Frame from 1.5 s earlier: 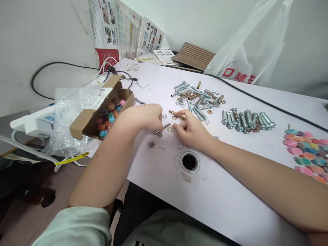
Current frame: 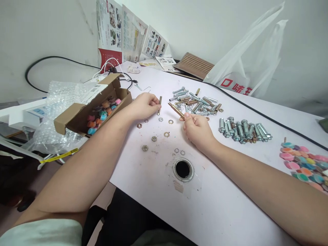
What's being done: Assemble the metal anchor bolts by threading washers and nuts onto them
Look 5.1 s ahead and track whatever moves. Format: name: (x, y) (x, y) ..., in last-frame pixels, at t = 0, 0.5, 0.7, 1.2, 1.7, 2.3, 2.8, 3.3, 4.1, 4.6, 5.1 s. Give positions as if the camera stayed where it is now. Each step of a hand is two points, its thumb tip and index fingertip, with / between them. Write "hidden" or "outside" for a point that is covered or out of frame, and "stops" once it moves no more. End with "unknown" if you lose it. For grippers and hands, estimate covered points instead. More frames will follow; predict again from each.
brass anchor bolt: (177, 111) (176, 110) (174, 108) (166, 122) (166, 119) (168, 117) (165, 119) (167, 119) (165, 124) stops
thin threaded bolt: (159, 105) (161, 112) hidden hidden hidden hidden hidden hidden hidden hidden (159, 118)
brass washer: (167, 134) (167, 134) (167, 134) (167, 134) (167, 132) (168, 116) (165, 118) (167, 119) (165, 123) stops
left hand: (162, 110)/(159, 109) (162, 118)/(160, 108) (172, 119)/(175, 113) (167, 123)/(167, 123) (166, 131)/(165, 129) (167, 133)/(167, 130) (166, 134)/(166, 130) (165, 135)/(166, 131) (162, 135)/(166, 134) (161, 135)/(168, 132) (149, 79)/(153, 92)
right hand: (184, 112)/(180, 121) (183, 111)/(179, 122) (182, 110)/(177, 121) (170, 127)/(167, 132) (167, 136)/(167, 134) (167, 111)/(178, 121) (174, 112)/(177, 122) (176, 154)/(178, 153) (177, 125)/(177, 124) (184, 117)/(183, 117) (183, 120)/(182, 118)

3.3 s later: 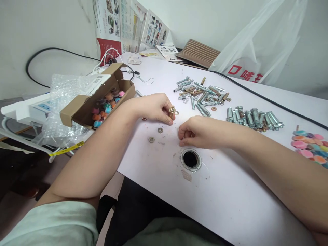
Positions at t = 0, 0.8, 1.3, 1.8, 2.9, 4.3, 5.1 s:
brass anchor bolt: (172, 111) (170, 115) stops
silver anchor sleeve: (139, 94) (139, 94) (139, 94) hidden (165, 96) (177, 96) (177, 96)
left hand: (172, 125)/(172, 122) (168, 126)/(172, 125) (167, 126)/(174, 123) (153, 67)/(157, 82) (164, 83)/(171, 87) (175, 106)/(168, 114) (148, 122)/(146, 116)
right hand: (184, 145)/(185, 144) (183, 115)/(182, 115) (190, 108)/(189, 107) (189, 110)/(187, 109) (189, 110)/(187, 109) (189, 110)/(187, 110) (185, 114)/(183, 111)

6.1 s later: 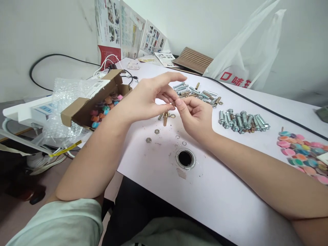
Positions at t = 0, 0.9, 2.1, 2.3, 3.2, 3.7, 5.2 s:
brass hex nut: (174, 104) (167, 113) (165, 114) (167, 115) (170, 116) (169, 116) (167, 114)
left hand: (175, 109)/(186, 81) (166, 127)/(166, 123) stops
right hand: (177, 101)/(177, 110) (170, 109)/(174, 120) (167, 119)/(167, 115) (165, 123)/(168, 111) (176, 120)/(175, 120) (168, 129)/(172, 114) (173, 127)/(166, 108)

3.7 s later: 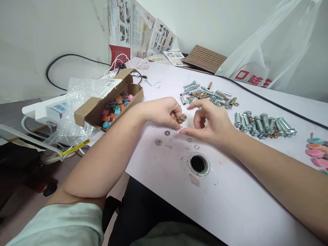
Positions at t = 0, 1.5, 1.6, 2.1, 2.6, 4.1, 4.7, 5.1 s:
brass anchor bolt: (180, 120) (178, 117) (179, 118) (188, 111) (227, 104) hidden (285, 123) (285, 123)
thin threaded bolt: hidden hidden hidden hidden hidden (178, 111) (188, 119) (189, 119)
brass hex nut: (183, 118) (179, 116) (180, 117) (187, 110) (225, 90) hidden hidden hidden
silver flat washer: hidden hidden hidden hidden hidden (220, 125) (210, 121) (204, 118)
left hand: (178, 131)/(176, 126) (178, 129)/(177, 126) (178, 129)/(177, 126) (186, 125)/(182, 123) (201, 120)/(192, 115) (186, 103)/(176, 110) (193, 120)/(191, 118) (193, 123)/(191, 121)
right hand: (181, 131)/(185, 115) (187, 129)/(180, 109) (189, 129)/(180, 115) (187, 118)/(183, 111) (221, 100)/(230, 113) (215, 112)/(226, 122) (201, 122)/(200, 122) unknown

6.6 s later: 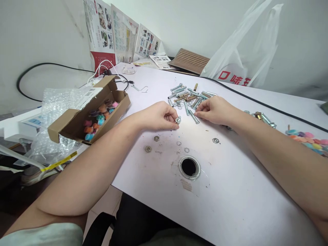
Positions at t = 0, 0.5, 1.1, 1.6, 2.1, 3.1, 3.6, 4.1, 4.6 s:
thin threaded bolt: (177, 121) (178, 121) (169, 119) stops
silver flat washer: (178, 120) (178, 120) (169, 118) stops
left hand: (178, 130)/(174, 127) (177, 131)/(175, 128) (169, 128)/(165, 126) (169, 129)/(162, 126) (169, 129)/(165, 127) stops
right hand: (196, 115)/(197, 116) (181, 117)/(189, 125) (180, 122)/(178, 125) (179, 145)/(177, 140) (184, 110)/(182, 109) (180, 112)/(178, 104) (177, 113)/(178, 102) (180, 114)/(181, 111) (173, 119)/(170, 117)

